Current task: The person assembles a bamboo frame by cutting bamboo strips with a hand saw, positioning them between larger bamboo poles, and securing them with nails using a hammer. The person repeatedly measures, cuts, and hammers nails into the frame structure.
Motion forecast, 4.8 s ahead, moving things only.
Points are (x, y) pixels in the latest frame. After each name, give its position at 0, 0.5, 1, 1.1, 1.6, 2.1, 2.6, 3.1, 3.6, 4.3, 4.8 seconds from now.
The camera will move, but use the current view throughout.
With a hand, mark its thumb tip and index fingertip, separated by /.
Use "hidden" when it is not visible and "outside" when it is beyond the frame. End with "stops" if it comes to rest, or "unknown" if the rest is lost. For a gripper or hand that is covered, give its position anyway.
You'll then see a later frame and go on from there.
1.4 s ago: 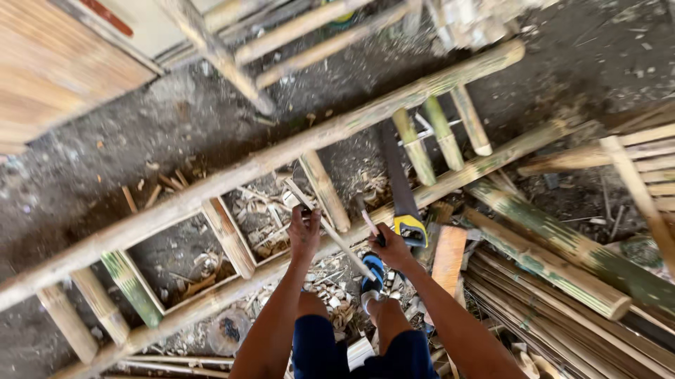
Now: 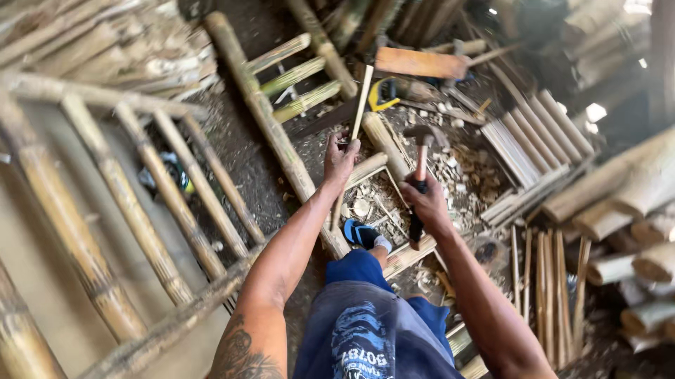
claw hammer: (420, 179) (438, 315) (407, 284) (405, 276) (383, 259) (400, 261) (384, 275) (397, 268) (391, 268) (400, 261) (387, 268)
thin bamboo strip: (355, 132) (347, 234) (354, 223) (362, 233) (351, 232) (344, 236) stops
left hand: (358, 143)/(345, 132) (382, 257)/(390, 251) (365, 247)/(372, 242) (369, 244)/(374, 240) (358, 240)/(362, 237) (351, 246)/(350, 243) (350, 247)/(349, 244) (354, 251)/(351, 248) stops
right hand: (401, 186)/(405, 184) (430, 304)/(436, 304) (400, 278)/(407, 279) (398, 271)/(406, 271) (378, 255)/(383, 258) (393, 261)/(396, 261) (384, 271)/(385, 267) (393, 264)/(393, 257) (388, 255)/(387, 257) stops

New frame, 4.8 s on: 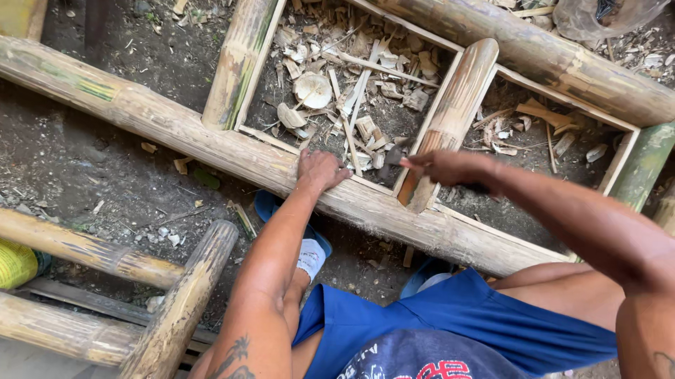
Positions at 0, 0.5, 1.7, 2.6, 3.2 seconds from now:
claw hammer: (430, 168) (450, 127) (322, 130) (321, 91) (341, 68)
left hand: (351, 177)/(341, 171) (351, 178)/(341, 172) (314, 188)/(307, 150) stops
right hand: (413, 144)/(411, 139) (425, 128)/(423, 139) (320, 134)/(306, 114) (311, 88)/(313, 89) (330, 66)/(333, 69)

